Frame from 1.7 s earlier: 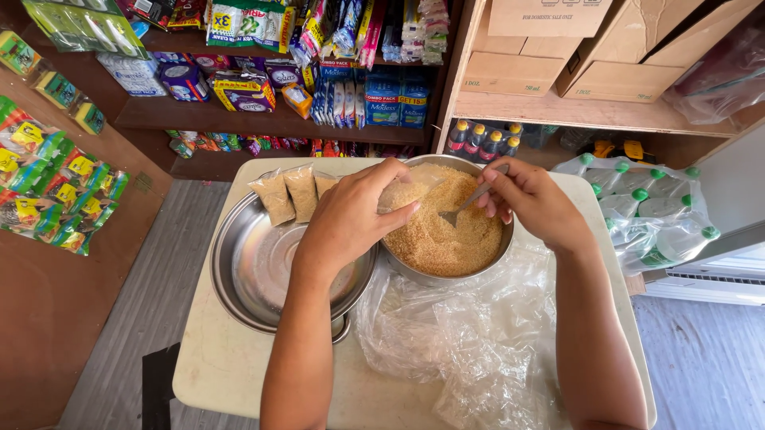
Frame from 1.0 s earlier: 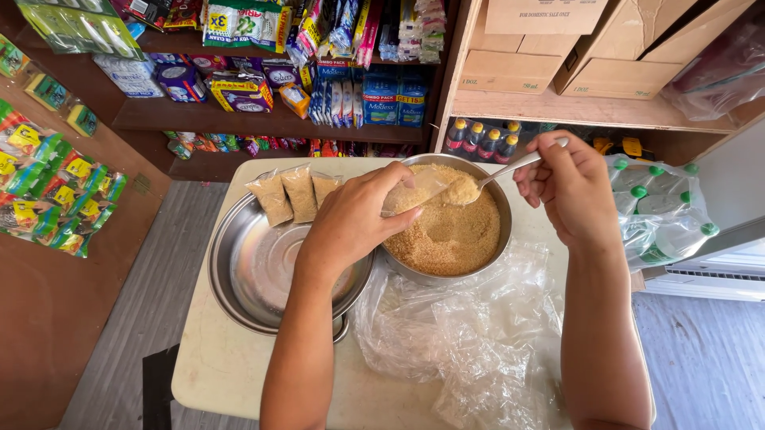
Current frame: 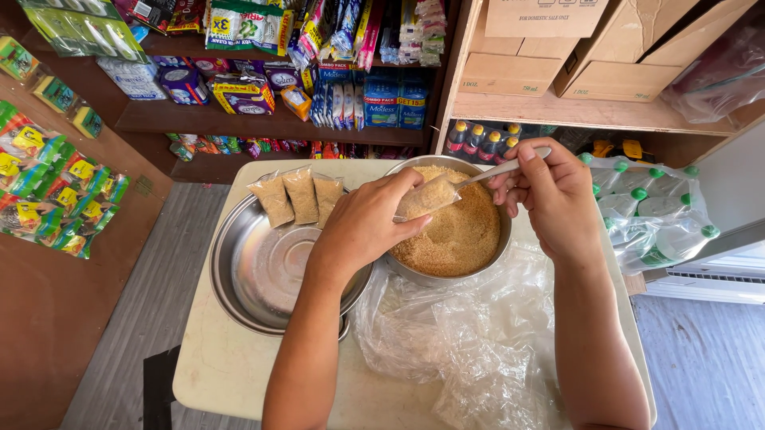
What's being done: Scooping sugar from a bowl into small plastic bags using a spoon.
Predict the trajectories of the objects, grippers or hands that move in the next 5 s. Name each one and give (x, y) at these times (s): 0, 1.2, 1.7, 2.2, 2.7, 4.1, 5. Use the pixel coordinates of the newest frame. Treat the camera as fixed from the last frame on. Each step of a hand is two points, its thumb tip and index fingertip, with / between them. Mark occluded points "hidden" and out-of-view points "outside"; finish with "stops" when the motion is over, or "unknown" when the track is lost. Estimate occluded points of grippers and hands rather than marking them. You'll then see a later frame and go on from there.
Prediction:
metal spoon: (484, 176) (505, 172) (493, 189) (495, 188) (516, 167) (461, 197) (481, 194)
right hand: (528, 148)/(510, 159) (526, 156)/(519, 159) (498, 175)/(493, 185) (521, 155)/(509, 172) (572, 135)/(552, 147) (501, 191)/(487, 193) (505, 164)/(494, 178)

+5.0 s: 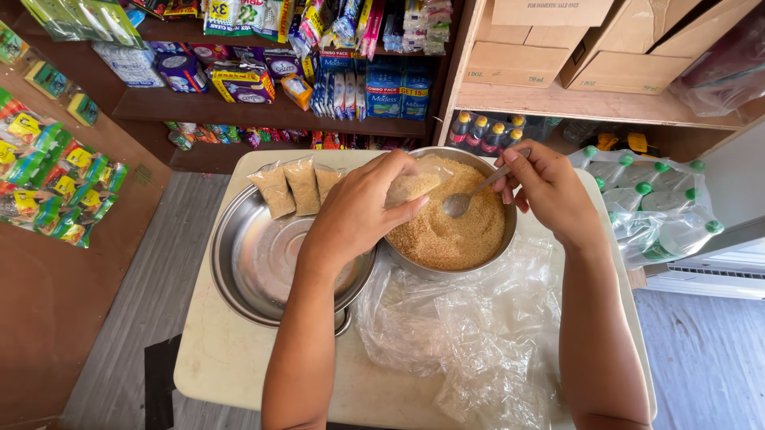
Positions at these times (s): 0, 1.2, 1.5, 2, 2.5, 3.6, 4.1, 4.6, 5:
metal spoon: (485, 183) (502, 170) (520, 160) (513, 161) (484, 172) (496, 153) (480, 178) (483, 179) (511, 159)
small clear plastic bag of sugar: (412, 186) (418, 193) (423, 194) (421, 198) (426, 196) (415, 189) (414, 187) (411, 191) (414, 193)
left hand: (426, 200)/(408, 173) (431, 210)/(415, 180) (431, 211)/(417, 182) (432, 215)/(418, 183) (434, 215)/(420, 179) (429, 203)/(412, 172) (430, 201)/(410, 168) (428, 203)/(414, 173) (430, 208)/(416, 177)
right hand: (510, 152)/(499, 167) (545, 136)/(530, 149) (575, 126)/(555, 139) (567, 130)/(547, 142) (527, 145)/(507, 155) (518, 140)/(506, 146) (496, 153)/(485, 170) (509, 150)/(496, 165) (559, 127)/(539, 142)

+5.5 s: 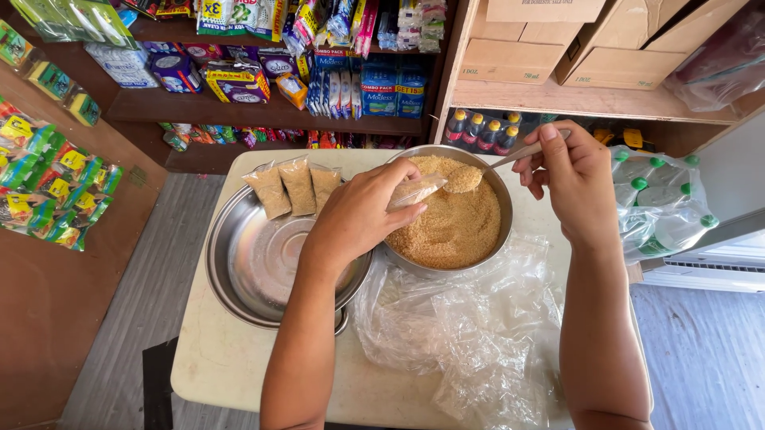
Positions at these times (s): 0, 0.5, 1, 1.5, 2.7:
metal spoon: (504, 161) (512, 157) (505, 159) (475, 168) (474, 189)
small clear plastic bag of sugar: (410, 192) (411, 193) (413, 193) (414, 191) (385, 196)
left hand: (423, 208)/(411, 176) (425, 209)/(411, 176) (428, 209)/(414, 175) (430, 209)/(415, 175) (408, 165)/(401, 156)
right hand: (549, 128)/(530, 143) (564, 123)/(545, 137) (557, 125)/(536, 138) (520, 145)/(499, 151) (498, 167)/(508, 172)

